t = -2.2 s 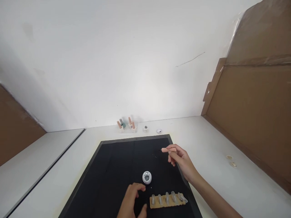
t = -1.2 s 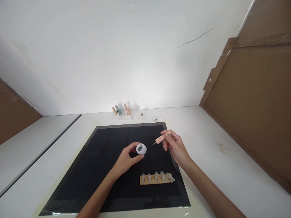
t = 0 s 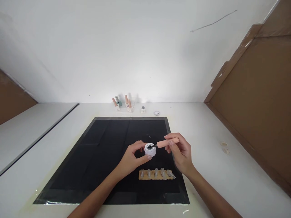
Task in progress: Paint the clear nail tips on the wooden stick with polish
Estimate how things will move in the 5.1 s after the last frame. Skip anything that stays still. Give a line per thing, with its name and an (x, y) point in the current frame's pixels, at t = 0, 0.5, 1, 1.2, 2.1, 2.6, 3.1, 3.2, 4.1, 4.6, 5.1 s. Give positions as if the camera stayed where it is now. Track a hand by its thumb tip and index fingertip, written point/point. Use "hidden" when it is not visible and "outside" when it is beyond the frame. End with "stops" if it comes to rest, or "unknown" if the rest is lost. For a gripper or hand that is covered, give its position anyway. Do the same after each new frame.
small white polish jar: (150, 150) (150, 150) (149, 150) (149, 150) (149, 151) (149, 151) (149, 150) (149, 150) (140, 145) stops
polish brush with peach handle: (166, 142) (164, 145) (162, 147) (162, 148) (160, 149) (159, 149) (159, 147) (161, 145) (169, 136) stops
left hand: (151, 156)/(152, 149) (150, 156)/(149, 151) (151, 157)/(148, 151) (151, 157)/(147, 151) (152, 157)/(146, 153) (152, 158)/(146, 153) (151, 157)/(146, 152) (151, 157)/(146, 152) (141, 149)/(140, 143) (130, 176)/(136, 167) (145, 173)/(148, 170)
right hand: (169, 140)/(164, 139) (167, 143)/(162, 143) (162, 146)/(158, 147) (161, 148)/(157, 149) (159, 149)/(157, 151) (158, 148)/(156, 150) (160, 146)/(157, 147) (162, 144)/(159, 144) (174, 127)/(170, 132) stops

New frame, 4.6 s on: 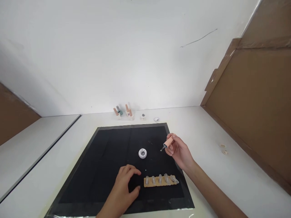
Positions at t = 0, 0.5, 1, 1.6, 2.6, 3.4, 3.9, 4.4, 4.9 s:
wooden stick with clear nail tips: (161, 180) (162, 178) (157, 181) (161, 179) (161, 163) (161, 165) (161, 167) stops
polish brush with peach handle: (168, 142) (169, 141) (175, 140) (170, 148) (168, 155) (167, 156) (170, 153) (169, 152) (168, 153)
left hand: (135, 184)/(140, 175) (150, 181)/(152, 177) (153, 159)/(157, 160) (152, 163)/(156, 160) (154, 170)/(152, 160) (154, 171)/(153, 161) (154, 173)/(154, 164) stops
right hand: (171, 134)/(168, 139) (173, 133)/(169, 137) (178, 138)/(174, 138) (170, 143)/(171, 147) (165, 153)/(167, 154) (165, 153)/(167, 155) (167, 149)/(170, 152) (165, 147)/(168, 151) (163, 148)/(167, 152)

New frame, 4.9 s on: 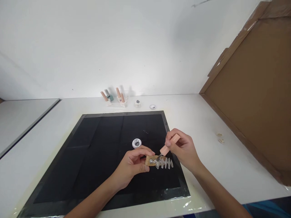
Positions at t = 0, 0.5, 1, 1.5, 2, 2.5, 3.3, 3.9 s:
wooden stick with clear nail tips: (159, 162) (155, 164) (154, 175) (153, 177) (153, 177) (154, 178) (156, 180) (150, 165)
polish brush with peach handle: (168, 147) (168, 139) (164, 144) (165, 145) (167, 146) (166, 147) (168, 146) (177, 132)
left hand: (151, 170)/(152, 157) (144, 152)/(147, 145) (143, 149)/(148, 146) (143, 149)/(148, 146) (143, 150)/(148, 146) (143, 150)/(149, 146) (146, 154)/(151, 151) (133, 161)/(135, 152)
right hand: (163, 141)/(167, 145) (168, 136)/(167, 134) (163, 145)/(164, 144) (163, 146)/(165, 148) (166, 147)/(167, 148) (164, 147)/(167, 150) (165, 144)/(168, 147) (175, 130)/(178, 133)

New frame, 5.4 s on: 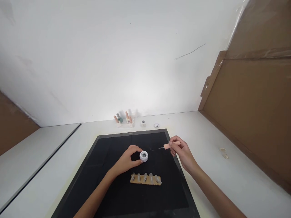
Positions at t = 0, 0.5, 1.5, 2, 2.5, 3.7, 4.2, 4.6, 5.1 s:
small white polish jar: (144, 156) (146, 163) (152, 170) (151, 170) (150, 168) (148, 159) (141, 160) (140, 162) (145, 162)
polish brush with peach handle: (170, 145) (163, 147) (158, 157) (157, 156) (157, 155) (162, 160) (168, 155) (167, 157) (161, 165)
left hand: (143, 161)/(144, 154) (147, 168)/(145, 162) (151, 170)/(154, 168) (151, 169)/(153, 167) (151, 164)/(151, 166) (147, 165)/(147, 154) (141, 166)/(142, 153) (137, 166)/(142, 153) (143, 165)/(147, 154)
right hand: (169, 141)/(171, 144) (163, 154)/(158, 152) (159, 164)/(153, 161) (161, 167)/(152, 160) (160, 164)/(152, 156) (164, 163)/(157, 157) (174, 155)/(164, 154) (173, 159)/(163, 156) (166, 173)/(155, 164)

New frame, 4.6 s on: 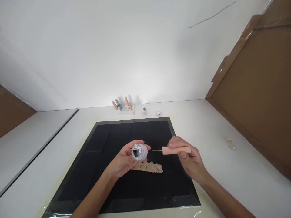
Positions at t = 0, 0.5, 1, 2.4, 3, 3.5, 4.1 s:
small white polish jar: (140, 152) (145, 152) (148, 155) (144, 150) (147, 154) (149, 153) (141, 144)
polish brush with peach handle: (173, 150) (165, 159) (164, 159) (171, 147) (164, 153) (162, 153) (168, 142)
left hand: (137, 158)/(142, 143) (143, 157)/(149, 145) (146, 160)/(152, 148) (141, 155)/(147, 144) (145, 160)/(150, 148) (146, 158)/(151, 146) (139, 147)/(142, 139)
right hand: (180, 153)/(168, 149) (171, 169)/(158, 158) (167, 169)/(155, 156) (176, 147)/(168, 144) (163, 156)/(157, 148) (163, 151)/(156, 151) (175, 136)/(165, 138)

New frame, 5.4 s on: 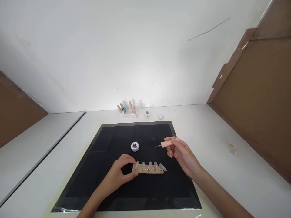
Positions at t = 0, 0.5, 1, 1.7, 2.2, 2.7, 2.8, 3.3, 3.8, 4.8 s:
wooden stick with clear nail tips: (149, 169) (158, 164) (156, 177) (157, 178) stops
polish brush with peach handle: (167, 144) (175, 147) (169, 158) (172, 148) (167, 155) (166, 155) (170, 154) (170, 153) (167, 156) (170, 156)
left hand: (137, 171)/(139, 166) (146, 151)/(149, 148) (146, 158)/(150, 156) (147, 158)/(151, 157) (150, 159)/(154, 159) stops
right hand: (172, 138)/(165, 141) (180, 146)/(173, 149) (171, 157)/(167, 161) (176, 147)/(170, 146) (168, 155)/(165, 155) (168, 155)/(165, 156) (169, 153)/(167, 154) (170, 154)/(166, 155) (168, 156)/(164, 158) (170, 155)/(167, 158)

